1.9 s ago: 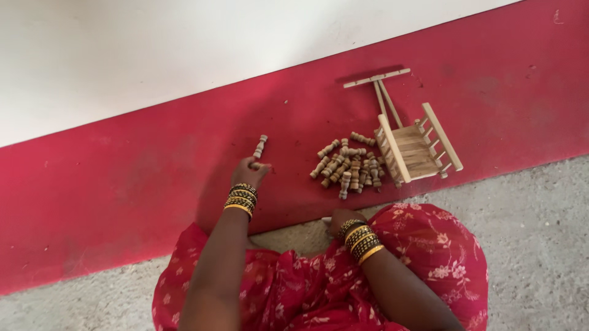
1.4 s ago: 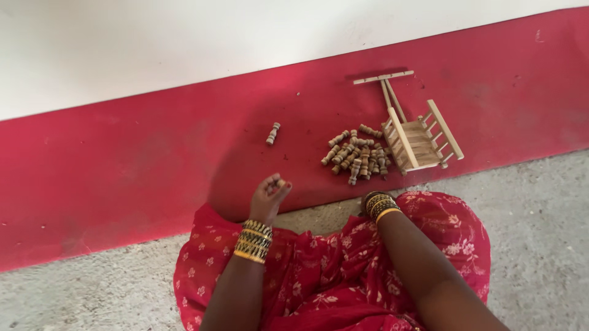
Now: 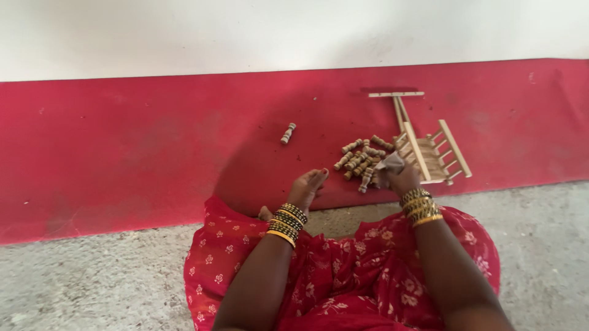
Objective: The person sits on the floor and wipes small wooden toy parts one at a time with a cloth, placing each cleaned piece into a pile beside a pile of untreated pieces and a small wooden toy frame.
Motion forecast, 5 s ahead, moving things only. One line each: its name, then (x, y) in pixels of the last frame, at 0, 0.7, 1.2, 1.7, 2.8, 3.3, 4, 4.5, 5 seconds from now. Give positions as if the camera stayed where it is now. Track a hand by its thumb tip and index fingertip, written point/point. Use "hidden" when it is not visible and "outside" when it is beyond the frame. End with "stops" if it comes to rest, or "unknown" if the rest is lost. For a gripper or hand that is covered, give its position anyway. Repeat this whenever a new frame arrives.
small grey-white cloth: (390, 164) (351, 165) (353, 157) (355, 153) (346, 167) (372, 150) (273, 132) (324, 166) (275, 174)
pale turned wooden spindle: (288, 133) (288, 133) (288, 133) (288, 133) (288, 133) (288, 133) (287, 129) (280, 151) (272, 174)
turned wooden spindle: (313, 170) (339, 172) (352, 177) (349, 173) hidden hidden hidden hidden hidden
left hand: (324, 172)/(325, 173) (350, 180)/(343, 160) (356, 187)/(348, 164) (352, 181)/(347, 161) (332, 162)/(340, 169) (311, 158)/(317, 163) (281, 148)/(289, 150) (265, 146)/(264, 149) (227, 133)/(230, 131)
right hand: (380, 168)/(393, 159) (351, 163)/(347, 163) (348, 162)/(346, 162) (351, 157)/(347, 159) (342, 168)/(342, 158) (364, 149)/(370, 141) (265, 126)/(264, 118) (314, 171)/(316, 168) (272, 188)/(276, 176)

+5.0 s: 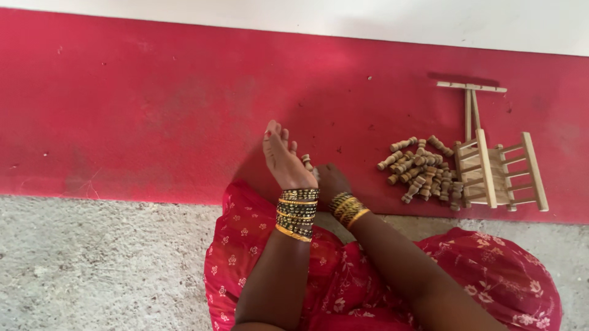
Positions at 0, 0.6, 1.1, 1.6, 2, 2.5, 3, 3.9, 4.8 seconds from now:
small grey-white cloth: (315, 173) (403, 204) (417, 192) (411, 168) (415, 163) (410, 171) (408, 198) (403, 193) (396, 205)
pale turned wooden spindle: (307, 164) (386, 179) (394, 177) (401, 185) (413, 189) (411, 185) (412, 184) (350, 100) (350, 100)
left hand: (273, 132)/(275, 125) (396, 202)/(395, 162) (406, 192)/(402, 158) (410, 201)/(402, 155) (419, 209)/(411, 155) (419, 205)/(402, 149) (415, 206)/(406, 155) (389, 180)/(384, 163) (393, 192)/(392, 192)
right hand: (309, 190)/(315, 175) (400, 195)/(391, 188) (412, 182)/(407, 180) (412, 177)/(405, 169) (417, 170)/(415, 167) (419, 163)/(409, 163) (420, 187)/(398, 181) (411, 197)/(410, 181) (411, 205)/(407, 189)

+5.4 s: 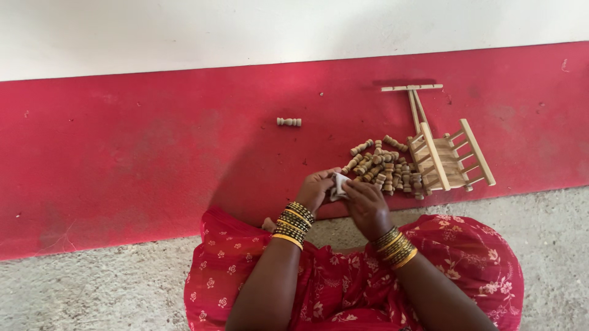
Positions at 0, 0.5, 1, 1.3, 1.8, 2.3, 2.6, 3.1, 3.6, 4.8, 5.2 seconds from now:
small grey-white cloth: (340, 186) (349, 191) (353, 190) (352, 189) (353, 185) (357, 187) (355, 193) (355, 193) (372, 177) (391, 167) (346, 191)
left hand: (333, 178)/(343, 169) (347, 186)/(348, 180) (347, 183)/(349, 172) (353, 187)/(357, 185) (350, 190)/(348, 184) (350, 188)/(350, 179) (345, 188)/(350, 183) (353, 191)/(356, 185) (357, 189)/(351, 179) (330, 204)/(337, 216) (328, 195)/(340, 201)
right hand: (344, 198)/(346, 186) (356, 188)/(359, 171) (362, 190)/(364, 181) (357, 191)/(360, 177) (362, 189)/(358, 179) (361, 194)/(356, 184) (360, 191)/(359, 185) (358, 203)/(359, 196) (375, 181)/(367, 176) (394, 167)/(386, 165) (347, 199)/(347, 197)

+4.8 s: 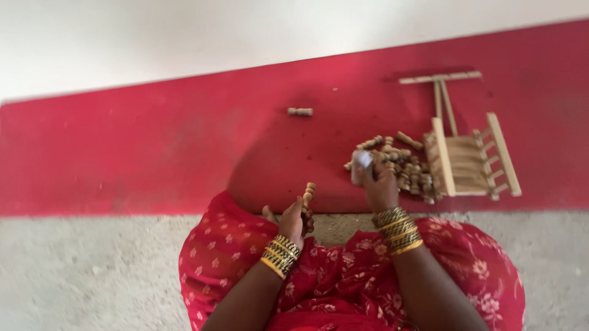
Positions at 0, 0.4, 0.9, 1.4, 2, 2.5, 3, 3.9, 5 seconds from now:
small grey-white cloth: (362, 165) (306, 186) (321, 176) (311, 187) (301, 195) (323, 179) (320, 181) (359, 186) (306, 215)
tan turned wooden spindle: (307, 195) (325, 191) (341, 187) (336, 187) (333, 184) (334, 189) (337, 191) (270, 153) (267, 167)
left hand: (299, 197)/(305, 209) (306, 189)/(315, 195) (310, 188)/(326, 190) (323, 195)/(327, 202) (314, 198)/(311, 194) (315, 196)/(315, 191) (318, 198)/(318, 194) (259, 158)/(261, 155) (298, 196)/(315, 201)
right hand: (362, 165)/(359, 163) (305, 193)/(307, 191) (325, 181)/(328, 180) (319, 190)/(319, 183) (306, 193)/(307, 190) (321, 188)/(328, 184) (322, 188)/(322, 189) (353, 181)/(363, 183) (311, 213)/(305, 209)

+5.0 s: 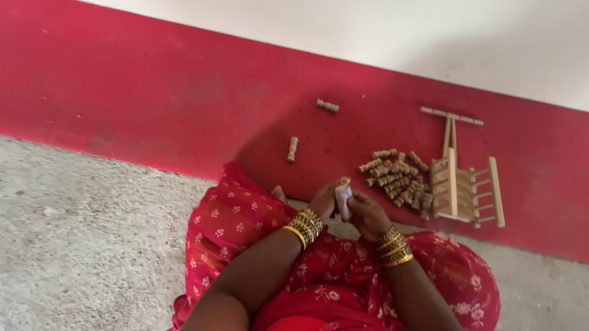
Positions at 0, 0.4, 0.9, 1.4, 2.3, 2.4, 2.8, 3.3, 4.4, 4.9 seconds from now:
small grey-white cloth: (343, 201) (349, 203) (344, 177) (327, 152) (334, 157) (331, 169) (336, 164) (338, 159) (340, 162) (352, 164)
tan turned wooden spindle: (293, 149) (293, 149) (293, 149) (293, 149) (293, 149) (293, 149) (293, 149) (293, 149) (293, 149) (319, 136)
light turned wooden spindle: (345, 184) (361, 184) (344, 172) (336, 154) (323, 156) (305, 141) (323, 119) (328, 119) hidden (263, 127)
left hand: (339, 181)/(350, 191) (348, 178)/(361, 175) (325, 158)/(345, 168) (320, 138)/(329, 140) (324, 145)/(321, 146) (308, 143)/(303, 137) (318, 116)/(317, 108) (328, 109)/(329, 103) (288, 100)/(282, 103) (312, 126)/(312, 124)
right hand: (351, 200)/(342, 195) (358, 200)/(348, 195) (351, 184)/(353, 177) (328, 148)/(328, 150) (336, 159)/(336, 163) (332, 171)/(334, 169) (339, 165)/(339, 160) (340, 161)/(342, 156) (338, 163)/(342, 158) (345, 161)/(356, 151)

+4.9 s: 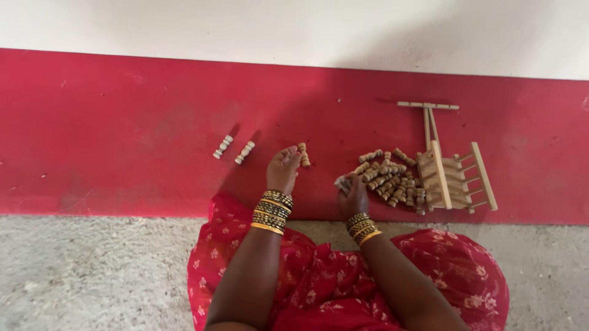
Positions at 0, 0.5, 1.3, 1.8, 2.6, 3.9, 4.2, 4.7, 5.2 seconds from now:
small grey-white cloth: (342, 183) (328, 176) (306, 165) (332, 173) (336, 158) (309, 164) (303, 175) (306, 192) (274, 249)
tan turned wooden spindle: (304, 154) (272, 152) (229, 150) stops
turned wooden spindle: hidden hidden hidden hidden (318, 164) (308, 164) (306, 164) (296, 195) (291, 213)
left hand: (296, 152)/(295, 148) (297, 139)/(296, 135) (285, 132)/(287, 128) (304, 147)/(306, 148) (302, 151)/(320, 149) (292, 152)/(312, 144) (296, 168)/(307, 145) (292, 206)/(287, 166) (279, 213)/(288, 181)
right hand: (335, 181)/(345, 169) (279, 150)/(283, 143) (295, 164)/(299, 164) (335, 172)/(330, 165) (328, 158)/(335, 153) (310, 165)/(309, 165) (304, 177)/(306, 172) (310, 200)/(309, 197) (275, 248)/(275, 241)

